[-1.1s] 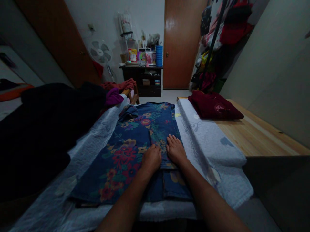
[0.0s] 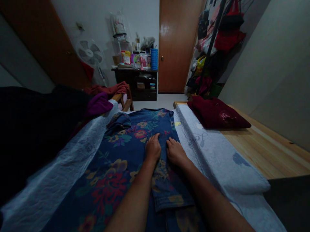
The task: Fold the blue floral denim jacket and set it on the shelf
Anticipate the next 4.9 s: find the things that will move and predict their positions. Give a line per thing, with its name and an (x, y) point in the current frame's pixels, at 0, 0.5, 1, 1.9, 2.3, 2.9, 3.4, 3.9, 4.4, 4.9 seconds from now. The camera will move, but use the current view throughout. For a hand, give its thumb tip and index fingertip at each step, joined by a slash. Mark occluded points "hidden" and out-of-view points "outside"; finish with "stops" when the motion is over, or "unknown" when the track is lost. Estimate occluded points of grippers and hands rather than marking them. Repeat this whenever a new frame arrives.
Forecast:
blue floral denim jacket: (139, 160) (140, 155) (140, 154) (139, 157) (139, 158) (140, 160) (140, 160) (139, 158) (139, 160) (139, 166)
left hand: (157, 140)/(160, 134) (157, 143)/(154, 130) (164, 144)/(159, 134) (165, 144)/(159, 133) (163, 144)/(158, 134) (163, 144)/(160, 134) (163, 144)/(159, 134) (163, 145)/(160, 134) (164, 145)/(160, 135) (175, 177)/(171, 161)
right hand: (168, 147)/(166, 140) (160, 131)/(163, 127) (160, 124)/(165, 119) unknown

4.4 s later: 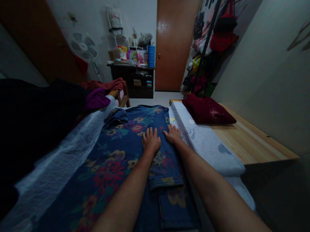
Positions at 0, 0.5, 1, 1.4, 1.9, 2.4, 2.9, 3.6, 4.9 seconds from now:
blue floral denim jacket: (136, 152) (136, 157) (137, 159) (137, 161) (137, 162) (135, 162) (135, 162) (135, 160) (134, 150)
left hand: (159, 138)/(156, 129) (168, 165)/(165, 152) (171, 179)/(168, 162) (171, 178)/(168, 163) (171, 179)/(168, 163) (165, 176)/(168, 165) (170, 220)/(166, 178) (161, 179)/(165, 171) (147, 161)/(145, 150)
right hand: (163, 131)/(169, 126) (167, 142)/(172, 134) (169, 155)/(174, 145) (172, 171)/(176, 157) (177, 194)/(179, 173) (172, 188)/(172, 169) (172, 190)/(171, 171) (171, 175)/(161, 159) (142, 138)/(140, 132)

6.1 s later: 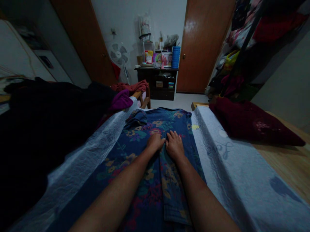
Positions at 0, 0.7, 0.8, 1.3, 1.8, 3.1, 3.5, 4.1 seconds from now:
left hand: (165, 139)/(162, 141) (141, 126)/(137, 114) (142, 124)/(137, 115) (150, 125)/(151, 125) (145, 123)/(138, 115) (130, 139)/(129, 129) (122, 148)/(123, 142) (112, 167)/(115, 160)
right hand: (167, 141)/(167, 133) (165, 141)/(167, 133) (165, 141)/(167, 133) (165, 141)/(167, 133) (165, 142)/(167, 134) (172, 134)/(170, 134) (186, 125)/(183, 126) (183, 132)/(186, 128)

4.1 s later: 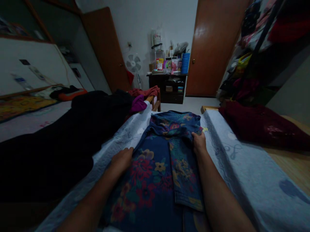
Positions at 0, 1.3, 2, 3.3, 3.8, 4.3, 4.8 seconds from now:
blue floral denim jacket: (165, 155) (178, 165) (180, 164) (178, 160) (179, 159) (180, 161) (179, 164)
left hand: (131, 158)/(133, 153) (152, 197)/(161, 186) (169, 211)/(169, 191) (160, 182)/(159, 167) (160, 173)/(159, 160) (164, 190)/(161, 169) (170, 210)/(169, 185)
right hand: (191, 133)/(195, 129) (224, 134)/(232, 129) (224, 145)/(233, 135) (171, 163)/(172, 156) (171, 162)/(173, 156) (174, 169)/(172, 163) (172, 187)/(171, 171)

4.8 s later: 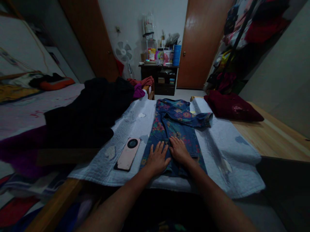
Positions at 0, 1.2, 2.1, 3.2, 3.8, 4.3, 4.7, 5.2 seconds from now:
blue floral denim jacket: (174, 133) (175, 130) (175, 130) (173, 128) stops
left hand: (170, 159)/(168, 146) (160, 118)/(161, 112) (170, 121)/(167, 116) (161, 111)/(161, 111) (159, 111)/(157, 109) stops
right hand: (170, 148)/(169, 139) (187, 112)/(185, 111) (178, 111)/(176, 112) (170, 113)/(170, 111) (172, 104)/(172, 103) (170, 104)/(171, 103) (159, 100)/(160, 99) (160, 101)/(159, 101)

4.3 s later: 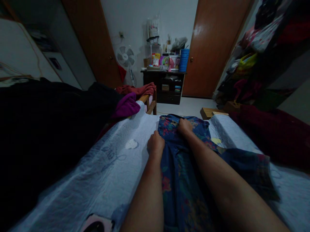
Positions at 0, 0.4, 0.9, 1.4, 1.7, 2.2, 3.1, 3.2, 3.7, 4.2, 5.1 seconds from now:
left hand: (159, 137)/(159, 135) (159, 137)/(158, 136) (159, 138)/(159, 136) (159, 136)/(158, 136) (158, 136)/(157, 137) (160, 135)/(162, 131) (165, 139)/(165, 132) stops
right hand: (178, 124)/(179, 122) (162, 118)/(164, 115) (163, 119)/(162, 118) (163, 116)/(164, 116) (166, 116)/(166, 114) (163, 121)/(161, 115) (165, 120)/(166, 120) (164, 121)/(164, 121) (160, 117)/(161, 119) (161, 114)/(161, 117) (165, 118)/(162, 117)

